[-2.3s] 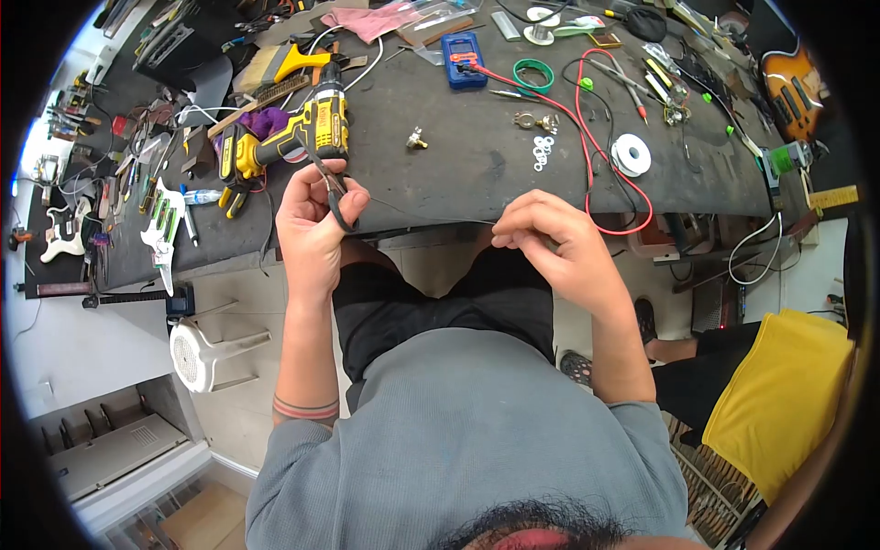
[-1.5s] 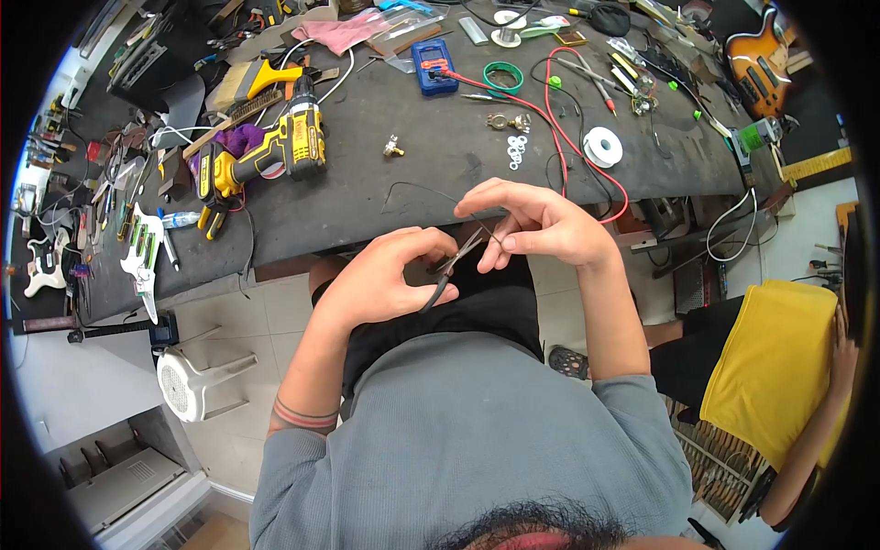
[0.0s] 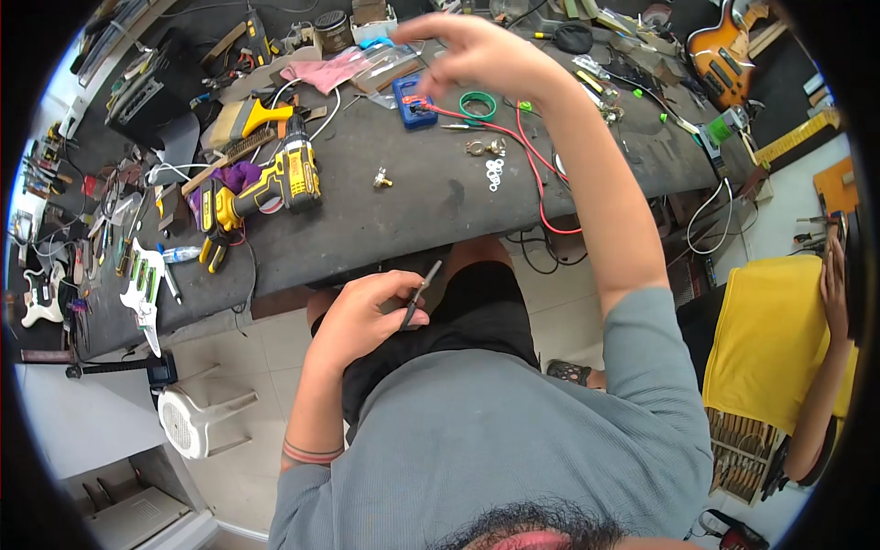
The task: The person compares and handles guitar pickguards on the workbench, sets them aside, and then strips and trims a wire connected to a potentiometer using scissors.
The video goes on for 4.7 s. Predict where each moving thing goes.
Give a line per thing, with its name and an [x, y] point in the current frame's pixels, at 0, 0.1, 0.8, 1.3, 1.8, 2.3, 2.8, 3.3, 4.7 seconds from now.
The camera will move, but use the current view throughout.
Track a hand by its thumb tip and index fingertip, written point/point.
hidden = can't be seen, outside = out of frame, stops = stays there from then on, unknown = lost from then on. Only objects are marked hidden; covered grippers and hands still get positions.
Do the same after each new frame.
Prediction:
black-handled scissors: [418, 294] [402, 285] [233, 120] hidden hidden hidden hidden hidden hidden
short thin black wire: hidden hidden [352, 165] [377, 170] hidden hidden hidden hidden [418, 164]
left hand: [425, 318]/[422, 284] [412, 307]/[406, 276] [250, 145]/[228, 131] [247, 113]/[247, 107] [408, 187]/[408, 180] [392, 193]/[392, 189] [391, 195]/[388, 191] [398, 198]/[393, 195] [379, 194]/[372, 195]
right hand: [433, 75]/[395, 40] [394, 20]/outside [419, 192]/[398, 183] [420, 178]/[415, 173] [421, 183]/[417, 180] [406, 190]/[407, 189] [408, 190]/[408, 188] [409, 191]/[410, 192] [457, 145]/[454, 150]

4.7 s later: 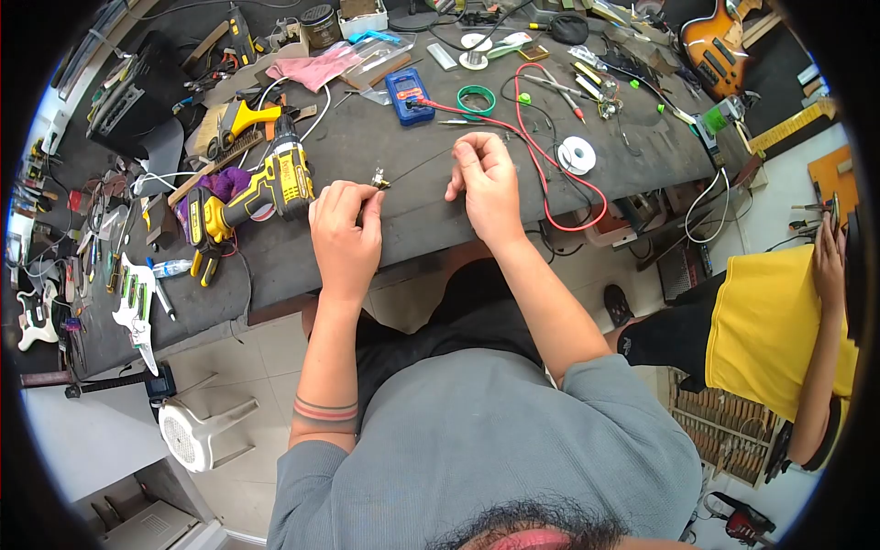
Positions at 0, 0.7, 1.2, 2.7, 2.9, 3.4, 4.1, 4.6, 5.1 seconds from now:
short thin black wire: [419, 164] [421, 164] [417, 145] [391, 258] [392, 269] [397, 277] [421, 257] [402, 278] [401, 282]
left hand: [378, 197]/[372, 199] [368, 194]/[361, 197] [369, 196]/[364, 197] [373, 269]/[368, 262] [371, 276]/[368, 277] [374, 285]/[367, 279] [357, 283]/[352, 287] [392, 281]/[383, 283] [385, 284]/[382, 288]
right hand: [460, 142]/[456, 147] [492, 135]/[485, 141] [439, 178]/[443, 148] [409, 252]/[406, 247] [408, 261]/[409, 257] [407, 273]/[410, 266] [426, 257]/[431, 255] [412, 281]/[412, 273] [408, 274]/[415, 276]

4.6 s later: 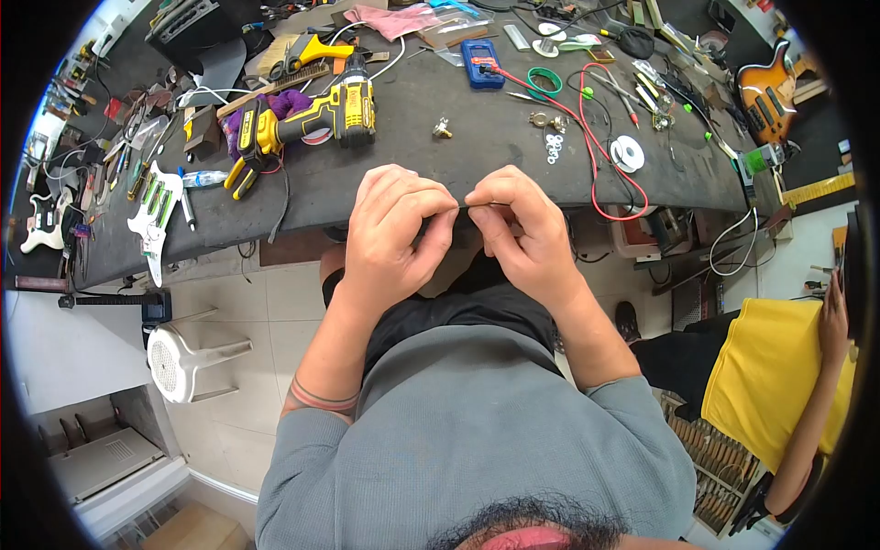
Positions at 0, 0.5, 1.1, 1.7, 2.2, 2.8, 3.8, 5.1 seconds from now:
short thin black wire: [463, 206] [461, 210] [454, 213] [455, 173] [423, 148] [432, 155] [432, 155] [448, 145]
small metal potentiometer: [441, 129] [441, 129] [441, 129] [441, 129] [441, 129] [441, 129] [441, 129] [424, 153]
left hand: [451, 209]/[446, 204] [443, 210]/[444, 209] [446, 220]/[441, 201] [421, 171]/[418, 169] [416, 153]/[412, 152] [424, 161]/[418, 159] [426, 164]/[423, 158] [438, 165]/[429, 144]
right hand: [471, 213]/[475, 203] [470, 204]/[475, 208] [458, 216]/[462, 224] [485, 178]/[492, 174] [440, 151]/[442, 147] [448, 154]/[451, 150] [446, 162]/[444, 151] [458, 147]/[459, 144]

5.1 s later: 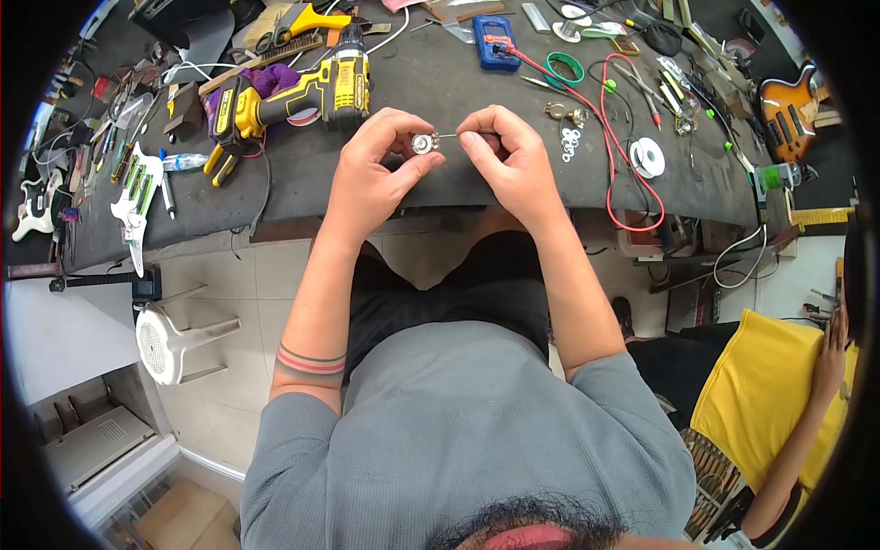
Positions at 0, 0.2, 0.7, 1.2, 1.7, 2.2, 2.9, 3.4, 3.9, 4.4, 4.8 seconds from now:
short thin black wire: [452, 135] [453, 135] [451, 139] [448, 144] [448, 147] [440, 152] [437, 157] [436, 160] hidden hidden hidden
small metal potentiometer: [424, 143] [424, 144] [428, 148] [432, 152] [435, 155] [430, 157] [428, 163] stops
left hand: [440, 158]/[429, 133] [440, 158]/[430, 134] [440, 162]/[431, 135] [443, 167]/[431, 146] [441, 166]/[435, 150] [434, 170]/[426, 159] [426, 176]/[425, 163] [424, 176]/[422, 163] [420, 181]/[418, 171] stops
right hand: [464, 139]/[465, 135] [464, 139]/[465, 135] [461, 141]/[460, 139] [458, 146]/[459, 142] [456, 151]/[460, 149] [454, 155]/[457, 153] [450, 164]/[448, 156] [448, 163]/[448, 156] [441, 163]/[446, 157] stops

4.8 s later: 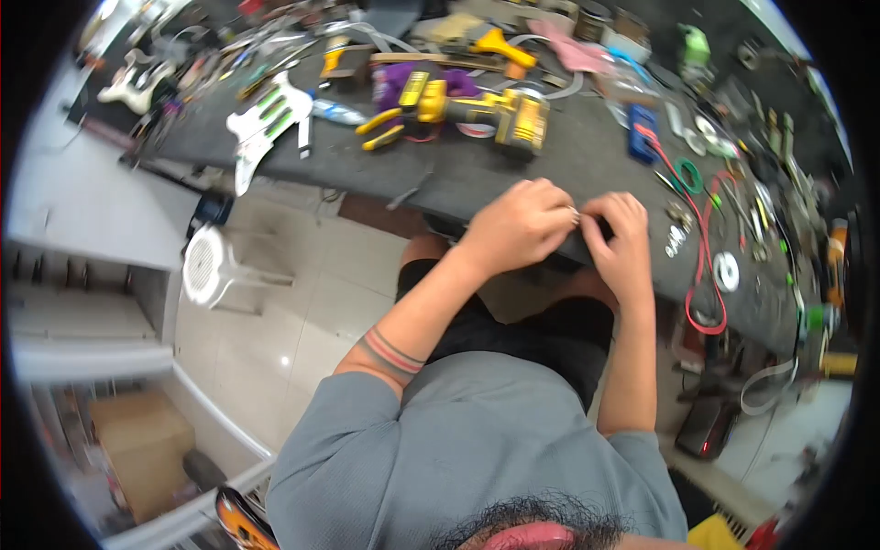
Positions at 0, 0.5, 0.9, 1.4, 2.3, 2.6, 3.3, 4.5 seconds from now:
short thin black wire: hidden hidden [614, 217] [609, 198] [601, 197] stops
small metal potentiometer: [575, 217] [569, 212] [570, 199] [572, 180] [567, 179] stops
white wire spool: [726, 272] [726, 272] [726, 272] [726, 272] [723, 276] [706, 277] [716, 261] [716, 270]
long thin black wire: hidden hidden hidden hidden [719, 232] [669, 205] [636, 200] [602, 217]
left hand: [565, 229]/[569, 219] [571, 222]/[576, 214] [574, 210]/[574, 203] [578, 190]/[574, 185] [713, 217]/[703, 220] [620, 161]/[611, 171] [519, 157]/[514, 156] [504, 187]/[500, 180]
right hand: [587, 218]/[591, 217] [599, 220]/[602, 209] [717, 252]/[726, 246] [747, 206]/[743, 208] [726, 258]/[724, 253] [717, 256]/[721, 252] [718, 251]/[721, 247] [711, 255]/[715, 253]

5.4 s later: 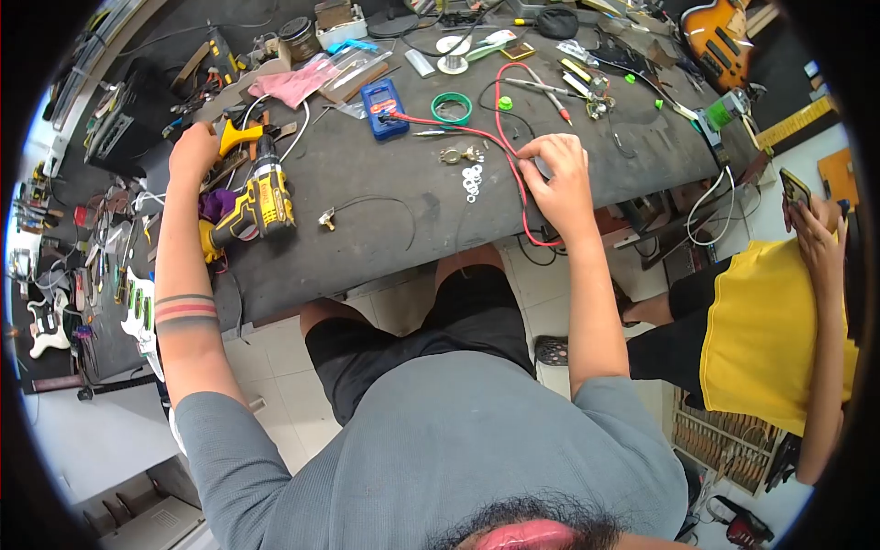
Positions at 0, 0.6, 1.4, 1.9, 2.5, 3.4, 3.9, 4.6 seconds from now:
black-handled scissors: hidden hidden hidden [185, 142] [527, 194] [527, 174] stops
long thin black wire: hidden hidden [477, 237] [470, 237] [448, 257] [414, 286] [427, 281] [428, 281]
left hand: [212, 141]/[210, 137] [209, 149]/[211, 138] [222, 167]/[215, 159] [192, 148]/[183, 134] [542, 188]/[532, 196] [538, 196]/[518, 185] [531, 195]/[514, 187] [528, 196]/[514, 189]

